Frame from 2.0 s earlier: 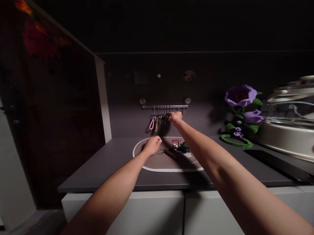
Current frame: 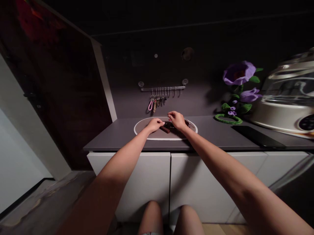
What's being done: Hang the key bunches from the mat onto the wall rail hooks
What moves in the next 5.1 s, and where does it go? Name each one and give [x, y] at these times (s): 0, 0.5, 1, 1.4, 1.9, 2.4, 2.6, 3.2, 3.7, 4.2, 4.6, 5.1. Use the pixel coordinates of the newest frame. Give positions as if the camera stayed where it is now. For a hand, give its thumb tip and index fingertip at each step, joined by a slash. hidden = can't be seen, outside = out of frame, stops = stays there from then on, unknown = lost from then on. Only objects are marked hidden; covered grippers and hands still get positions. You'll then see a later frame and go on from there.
key bunch with brown leather fob: [165, 129] [163, 127] [161, 126] [159, 124] [158, 121] [158, 121] [158, 121] [159, 121] [158, 121] [161, 122] [166, 119] [168, 107]
right hand: [169, 115]/[167, 114] [170, 120]/[168, 119] [169, 120]/[167, 119] [168, 119]/[165, 118] [162, 120]/[161, 118] [161, 122]/[161, 119] [161, 121]/[161, 119] [161, 121]/[163, 119] [163, 118]/[162, 118] [167, 111]/[167, 114] [169, 108]/[170, 111] [169, 95]/[170, 99]

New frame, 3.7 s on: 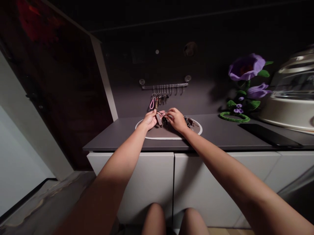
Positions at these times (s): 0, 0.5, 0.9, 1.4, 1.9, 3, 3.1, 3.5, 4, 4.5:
key bunch with brown leather fob: [160, 119] [164, 120] [168, 118] [171, 104] [171, 101] [169, 102] stops
left hand: [157, 110]/[159, 110] [164, 113]/[164, 115] [166, 114]/[165, 114] [165, 116]/[165, 121] [165, 117]/[165, 122] [165, 118]/[166, 122] [166, 118]/[166, 122] [168, 122]/[169, 122] [175, 127]/[175, 124] [176, 127]/[177, 128]
right hand: [166, 116]/[165, 116] [170, 109]/[170, 112] [172, 106]/[172, 108] [172, 93]/[173, 97] [172, 89]/[173, 93] [171, 93]/[172, 96] [171, 94]/[172, 96] [173, 98]/[174, 96] [185, 109]/[185, 109] [188, 115]/[187, 117]

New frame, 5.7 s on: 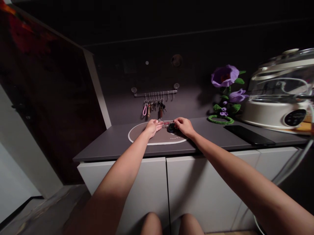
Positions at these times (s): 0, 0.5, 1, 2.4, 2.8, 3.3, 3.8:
black and silver key bunch: [164, 125] [165, 123] [163, 121] [169, 120] [171, 120] [172, 116] [168, 109]
left hand: [158, 121]/[158, 122] [157, 118]/[155, 119] [153, 115]/[152, 116] unknown
right hand: [175, 120]/[173, 123] [172, 122]/[170, 123] [169, 123]/[169, 123] [171, 117]/[169, 117] [172, 115]/[171, 116] [173, 110]/[173, 111] [168, 103]/[168, 104]

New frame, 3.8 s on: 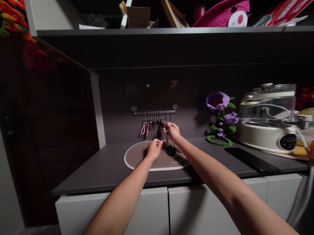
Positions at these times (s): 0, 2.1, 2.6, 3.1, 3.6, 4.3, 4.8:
left hand: [162, 142]/[161, 144] [158, 142]/[159, 144] [159, 145]/[158, 145] [167, 146]/[164, 148] [174, 148]/[167, 152] [171, 152]/[166, 149] [165, 145]/[163, 142]
right hand: [167, 123]/[167, 124] [165, 126]/[164, 123] [170, 132]/[168, 129] [177, 142]/[175, 139] stops

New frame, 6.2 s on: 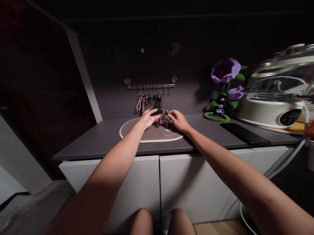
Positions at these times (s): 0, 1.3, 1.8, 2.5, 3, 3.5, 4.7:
large key bunch with green-black fob: [161, 115] [167, 116] [165, 112] [158, 116] [158, 115] [165, 102] [165, 103]
left hand: [157, 110]/[157, 108] [166, 119]/[163, 116] [158, 108]/[159, 106] [156, 106]/[157, 106] [155, 106]/[156, 105] [153, 109]/[155, 111] [154, 113]/[156, 113]
right hand: [169, 114]/[168, 115] [171, 105]/[170, 108] [166, 100]/[165, 102] [159, 105]/[160, 107] [159, 104]/[161, 105] [167, 88]/[169, 93] [169, 94]/[169, 95]

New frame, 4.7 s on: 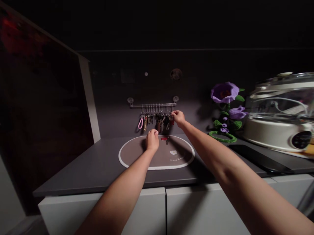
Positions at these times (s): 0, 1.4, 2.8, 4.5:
key with red tag: [165, 138] [165, 140] [169, 130] hidden
left hand: [156, 132]/[158, 133] [161, 139]/[162, 137] stops
right hand: [171, 113]/[170, 114] [169, 139]/[168, 138] [169, 127]/[170, 128] unknown

